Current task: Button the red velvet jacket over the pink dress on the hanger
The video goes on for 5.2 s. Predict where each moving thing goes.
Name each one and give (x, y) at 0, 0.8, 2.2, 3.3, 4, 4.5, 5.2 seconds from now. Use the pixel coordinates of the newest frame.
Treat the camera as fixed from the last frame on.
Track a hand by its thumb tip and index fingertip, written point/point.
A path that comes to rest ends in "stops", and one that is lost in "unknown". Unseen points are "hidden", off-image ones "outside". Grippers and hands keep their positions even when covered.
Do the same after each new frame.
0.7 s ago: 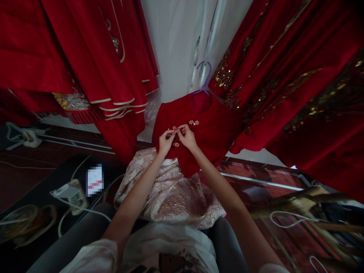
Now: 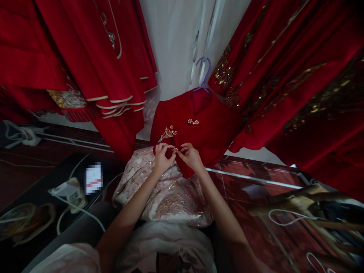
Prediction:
left hand: (173, 152)/(174, 147) (176, 154)/(178, 148) (175, 154)/(176, 149) (172, 140)/(171, 140) (175, 129)/(174, 130) (187, 127)/(187, 127) (196, 124)/(197, 122)
right hand: (178, 151)/(182, 146) (191, 144)/(194, 144) (183, 149)/(184, 146) (179, 151)/(180, 149) (180, 151)/(179, 150) (188, 155)/(186, 154) (198, 154)/(195, 154)

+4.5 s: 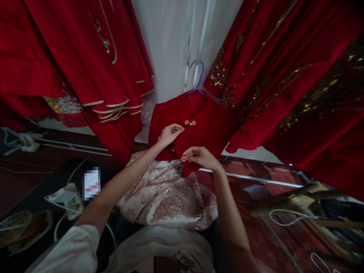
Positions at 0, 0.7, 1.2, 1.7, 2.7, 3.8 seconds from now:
red velvet jacket: (192, 130) (194, 132) (192, 135) (195, 113) (234, 132) (238, 141)
pink brocade dress: (166, 193) (166, 193) (166, 193) (166, 193) (171, 175) (171, 178)
left hand: (183, 129)/(183, 129) (193, 125)/(193, 124) (190, 125)/(187, 125) (171, 110)/(169, 107) (159, 105)/(157, 112) (189, 141)/(187, 142)
right hand: (185, 157)/(183, 156) (194, 156)/(192, 156) (190, 108)/(191, 105) (212, 109)/(222, 112) (242, 113)/(240, 117) (252, 122)/(249, 124)

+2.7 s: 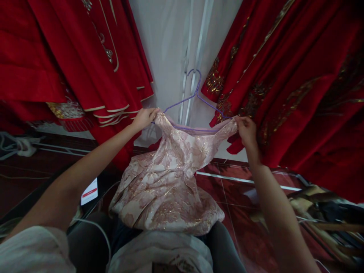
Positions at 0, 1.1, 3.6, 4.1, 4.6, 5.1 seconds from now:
red velvet jacket: (230, 135) (235, 144) hidden (149, 128) (145, 129) (162, 126)
left hand: (158, 110)/(156, 117) (187, 144)/(185, 146) unknown
right hand: (238, 117)/(236, 121) (247, 125)/(244, 127) (228, 105)/(233, 113) (229, 105)/(233, 113) (230, 104)/(233, 112) (227, 107)/(230, 116)

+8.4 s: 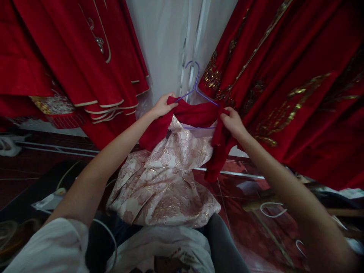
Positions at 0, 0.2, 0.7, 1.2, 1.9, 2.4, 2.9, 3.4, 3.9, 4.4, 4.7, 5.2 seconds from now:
red velvet jacket: (188, 116) (187, 117) (183, 111) (187, 127) (187, 124) (187, 124) (187, 123) (187, 123) (186, 123) (186, 122) (186, 122) (184, 126)
left hand: (178, 105)/(173, 103) (175, 104)/(171, 103) (155, 117)/(156, 113) (184, 130)/(185, 125) (180, 131)/(176, 128) (181, 134)/(182, 131) (183, 133)/(183, 131) (183, 133)/(183, 133) (173, 142)/(176, 129) (146, 137)/(148, 135) (160, 150)/(160, 146) (177, 159)/(180, 153)
right hand: (220, 117)/(219, 114) (192, 124)/(192, 122) (205, 123)/(205, 120) (188, 127)/(188, 124) (185, 130)/(185, 126) (186, 127)/(184, 125) (186, 129)/(185, 123) (185, 130)/(184, 124) (182, 148)/(186, 133) (195, 148)/(196, 139) (207, 140)/(205, 140) (217, 128)/(213, 125)

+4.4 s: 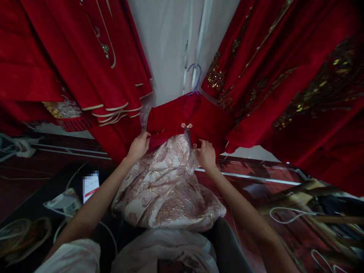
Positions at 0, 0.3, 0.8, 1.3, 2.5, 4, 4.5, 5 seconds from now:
red velvet jacket: (189, 123) (189, 123) (188, 127) (191, 132) stops
left hand: (150, 139)/(152, 136) (164, 151)/(164, 147) (181, 160)/(184, 154) unknown
right hand: (199, 150)/(200, 140) (212, 142)/(210, 141) (222, 130)/(217, 126) (168, 144)/(168, 140) (168, 142)/(170, 142) (172, 137)/(171, 136) (174, 148)/(175, 142) (194, 146)/(198, 145)

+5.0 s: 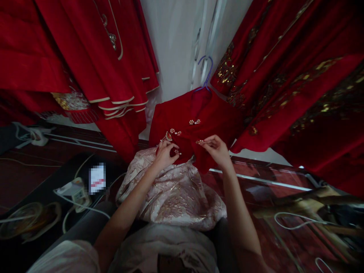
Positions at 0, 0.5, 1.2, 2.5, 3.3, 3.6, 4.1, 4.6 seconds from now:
left hand: (177, 153)/(178, 149) (178, 154)/(180, 152) (176, 153)/(178, 151) (177, 153)/(177, 153) (178, 131)/(179, 132) (185, 126)/(188, 123) (197, 123)/(198, 124) (192, 123)/(190, 123)
right hand: (200, 144)/(204, 143) (188, 151)/(186, 148) (180, 151)/(179, 150) (179, 153)/(180, 151) (185, 151)/(185, 149) (188, 156)/(188, 153) (199, 156)/(195, 151) (193, 108)/(199, 106)

